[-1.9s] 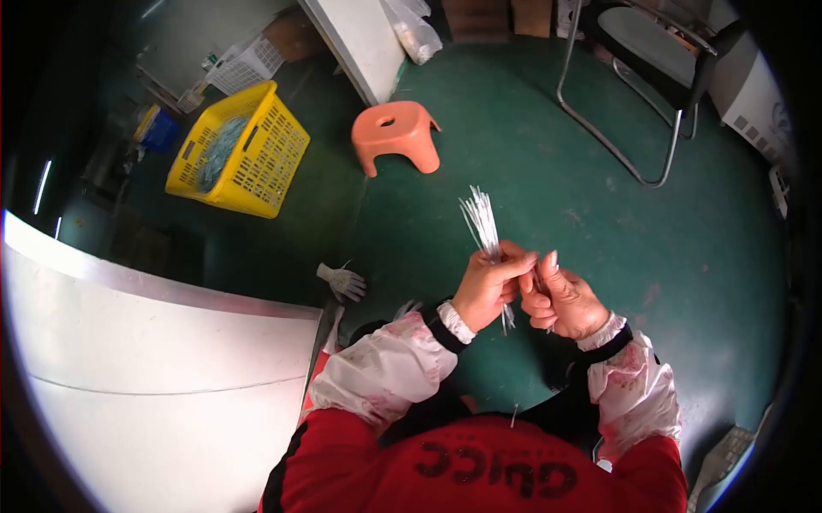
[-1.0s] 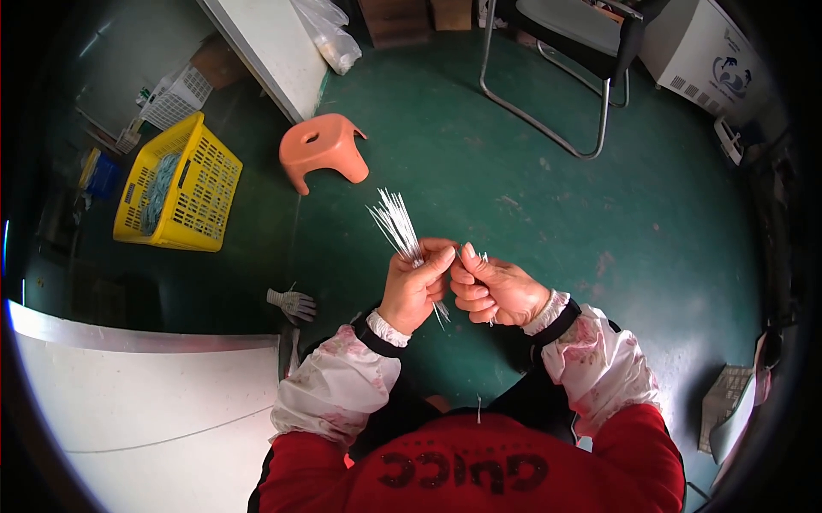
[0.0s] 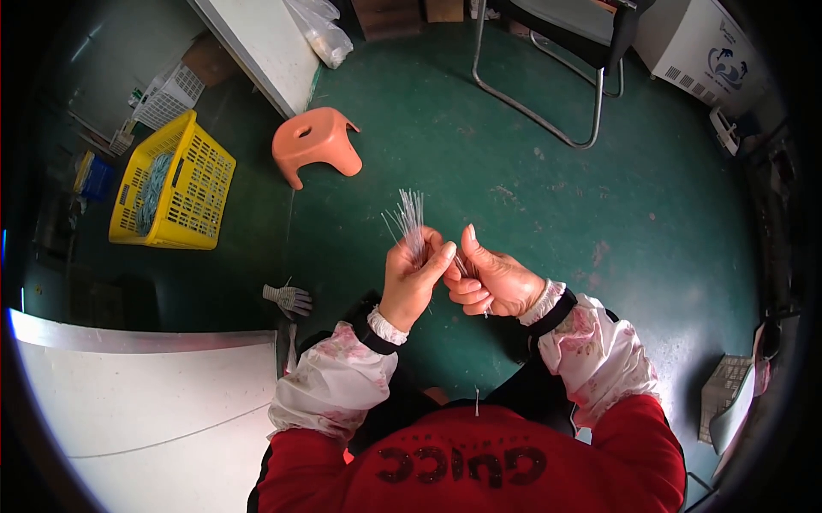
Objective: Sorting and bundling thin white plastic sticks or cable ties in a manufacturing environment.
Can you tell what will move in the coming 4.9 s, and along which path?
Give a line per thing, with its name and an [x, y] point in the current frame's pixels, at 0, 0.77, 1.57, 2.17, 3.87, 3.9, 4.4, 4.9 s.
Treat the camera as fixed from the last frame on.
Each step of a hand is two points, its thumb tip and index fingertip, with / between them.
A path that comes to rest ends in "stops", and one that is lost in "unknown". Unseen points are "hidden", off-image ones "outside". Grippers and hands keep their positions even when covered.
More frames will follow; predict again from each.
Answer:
bundle of long white ties: [415, 241] [421, 236] [442, 246] [415, 240] [379, 230] [380, 231] [389, 235] [368, 232]
small bunch of twisted white ties: [473, 274] [494, 244] [505, 224] [477, 250] [489, 253] [485, 257] [475, 267] [458, 256]
thin white tie strands: hidden hidden [473, 216] [454, 288] [452, 276] [451, 281] [441, 274] [414, 243]
left hand: [447, 243]/[448, 245] [425, 230]/[441, 242] [450, 245]/[466, 261] [438, 234]/[454, 242] [411, 225]/[423, 229] [412, 223]/[423, 228] [423, 235]/[431, 239] [391, 213]/[399, 220]
right hand: [471, 223]/[462, 278] [466, 226]/[461, 240] [479, 214]/[476, 218] [452, 250]/[445, 258] [465, 252]/[463, 267] [460, 263]/[460, 276] [450, 275]/[454, 288] [431, 263]/[436, 264]

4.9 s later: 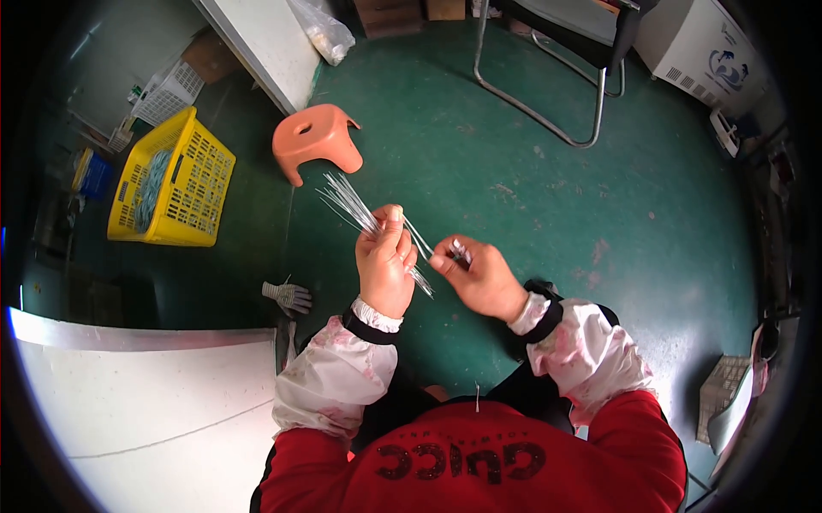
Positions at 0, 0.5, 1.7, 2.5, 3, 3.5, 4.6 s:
bundle of long white ties: [372, 228] [378, 231] [390, 241] [393, 240] [382, 236] [373, 231] [391, 247]
small bunch of twisted white ties: [462, 254] [479, 238] [471, 255] [479, 239] [474, 246] [474, 243] [463, 275]
thin white tie strands: [419, 240] [428, 220] [417, 217] [421, 217] [426, 234] [426, 234] [447, 279]
left hand: [396, 210]/[404, 217] [404, 208]/[415, 205] [427, 225]/[433, 228] [431, 229]/[435, 233] [419, 222]/[423, 231] [405, 212]/[410, 217] [432, 246]/[427, 264]
right hand: [435, 260]/[441, 261] [449, 239]/[453, 247] [446, 246]/[452, 234] [445, 245]/[443, 253] [444, 257]/[440, 263] [447, 247]/[444, 262] [442, 237]/[425, 274]

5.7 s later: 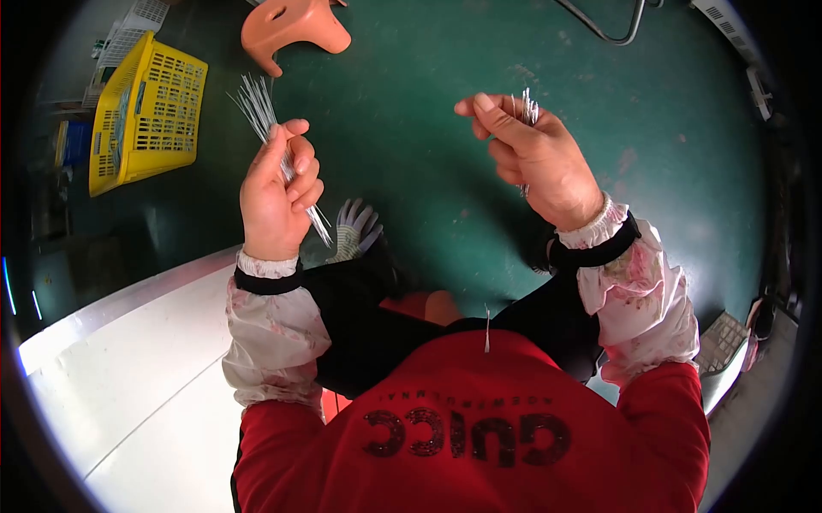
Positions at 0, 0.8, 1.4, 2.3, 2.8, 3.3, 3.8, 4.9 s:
bundle of long white ties: [277, 151] [428, 141] [433, 142] [405, 129] [397, 129] [487, 212] [349, 122] [330, 123]
small bunch of twisted white ties: [529, 126] [513, 129] [523, 122] [505, 140] [502, 139] [515, 123] [501, 139] [500, 130]
thin white tie strands: hidden hidden [463, 112] [479, 194] [480, 202] [487, 164] [449, 156] [421, 120]
left hand: [277, 130]/[304, 125] [435, 135]/[465, 160] [447, 135]/[474, 155] [441, 123]/[456, 135] [436, 121]/[453, 119] [488, 179]/[496, 167] [393, 99]/[411, 106] [372, 97]/[386, 102]
right hand: [481, 99]/[463, 117] [461, 119]/[454, 136] [468, 113]/[464, 125] [460, 144]/[455, 159] [460, 143]/[455, 160] [476, 107]/[457, 132] [462, 147]/[459, 163] [465, 140]/[463, 149]

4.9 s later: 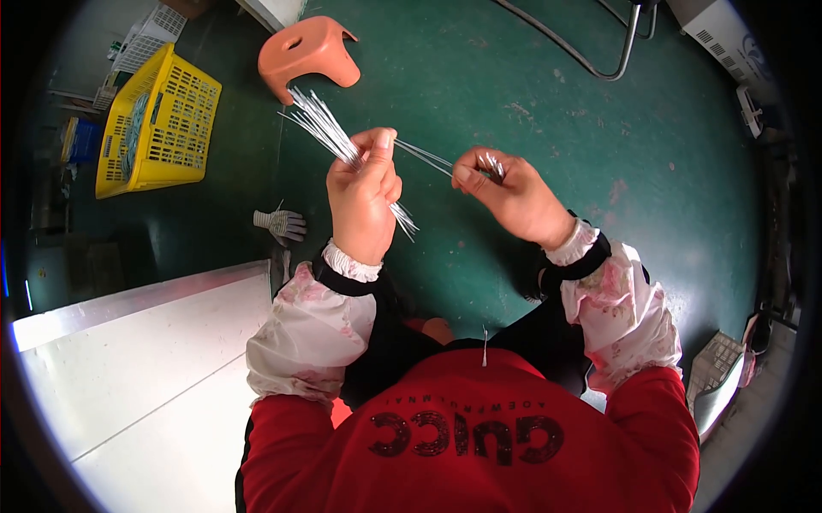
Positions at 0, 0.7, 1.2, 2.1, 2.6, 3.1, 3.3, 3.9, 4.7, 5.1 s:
bundle of long white ties: [349, 155] [385, 162] [386, 165] [393, 165] [388, 162] [374, 158] [370, 158] [355, 157] [352, 156] [368, 159]
small bunch of twisted white ties: [492, 167] [496, 172] [488, 192] [505, 161] [501, 165] [495, 173] [499, 169] [493, 171] [492, 177] [523, 172]
thin white tie strands: [425, 156] [421, 139] [419, 137] [429, 139] [431, 149] [430, 159] [430, 159] [426, 163] [426, 159] [455, 168]
left hand: [386, 136]/[397, 140] [436, 150]/[438, 159] [436, 148]/[436, 160] [438, 150]/[439, 159] [431, 148]/[433, 158] [414, 139]/[416, 151] [406, 135]/[410, 145] [389, 130]/[395, 138] [388, 133]/[392, 138] [411, 140]/[406, 154]
right hand: [461, 175]/[460, 183] [463, 175]/[464, 181] [458, 177]/[466, 165] [453, 175]/[460, 180] [457, 178]/[460, 186] [454, 185]/[458, 198] [455, 181]/[458, 194] [456, 179]/[454, 193] [459, 182]/[456, 189] [496, 182]/[495, 202]

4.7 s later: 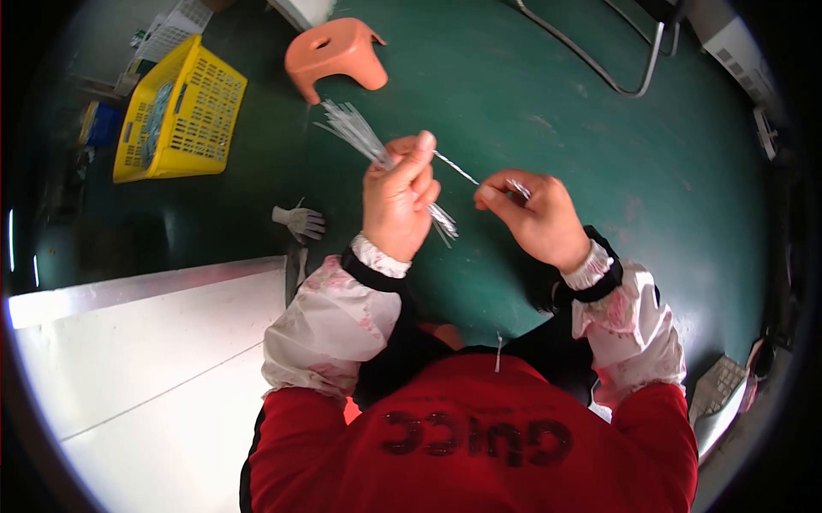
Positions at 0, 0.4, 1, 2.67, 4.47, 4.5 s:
bundle of long white ties: [384, 160] [399, 165] [400, 155] [424, 156] [480, 178] [480, 178]
small bunch of twisted white ties: [519, 190] [549, 187] [552, 190] hidden [551, 146] [559, 141]
thin white tie strands: [456, 168] [484, 179] [496, 180] hidden hidden hidden
left hand: [420, 140]/[424, 146] [444, 149]/[438, 162] [453, 146]/[449, 162] [454, 152]/[482, 162] [492, 175]/[519, 196] [494, 176]/[520, 198]
right hand: [487, 193]/[483, 200] [522, 195]/[520, 215] [531, 193]/[541, 220] [453, 238]/[456, 236] [522, 137]/[515, 146] [530, 132]/[523, 141]

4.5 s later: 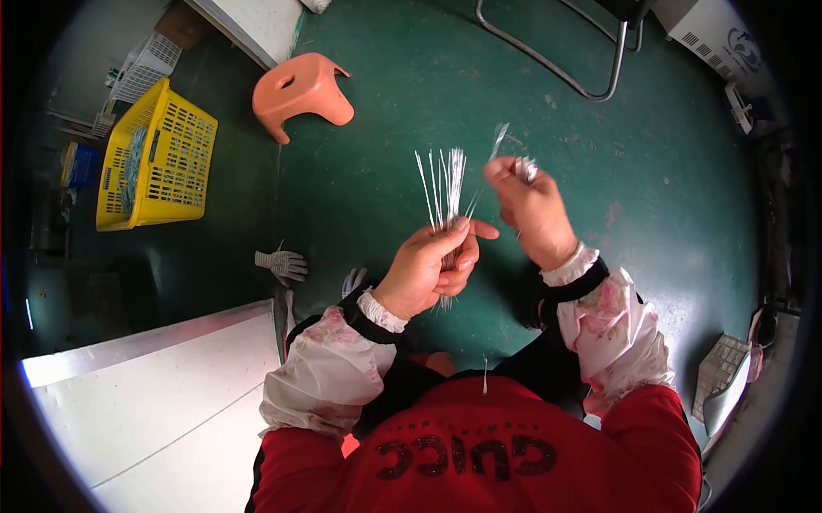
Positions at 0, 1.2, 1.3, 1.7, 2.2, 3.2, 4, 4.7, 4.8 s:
bundle of long white ties: [447, 223] [395, 212] [390, 212] [338, 200] [261, 197] [292, 223] [318, 199] [341, 204] [346, 203]
small bunch of twisted white ties: [525, 173] [495, 211] [495, 211] [484, 227] hidden hidden [506, 331] [655, 321] [653, 321]
thin white tie strands: [488, 167] [474, 253] [473, 253] [437, 230] [366, 211] [393, 243] [427, 235] [439, 239] [441, 238]
left hand: [460, 220]/[489, 237] [441, 208]/[438, 183] [435, 201]/[435, 179] [373, 182]/[380, 184] [293, 174]/[300, 178] [322, 196]/[331, 196] [363, 180]/[370, 185] [378, 180]/[383, 186] [381, 180]/[386, 185]
right hand: [494, 168]/[488, 177] [461, 221]/[459, 231] [461, 221]/[459, 231] [452, 241]/[451, 248] [517, 301]/[518, 297] [479, 368]/[482, 365] [490, 340]/[487, 330] [629, 324]/[631, 327] [630, 322]/[630, 328]

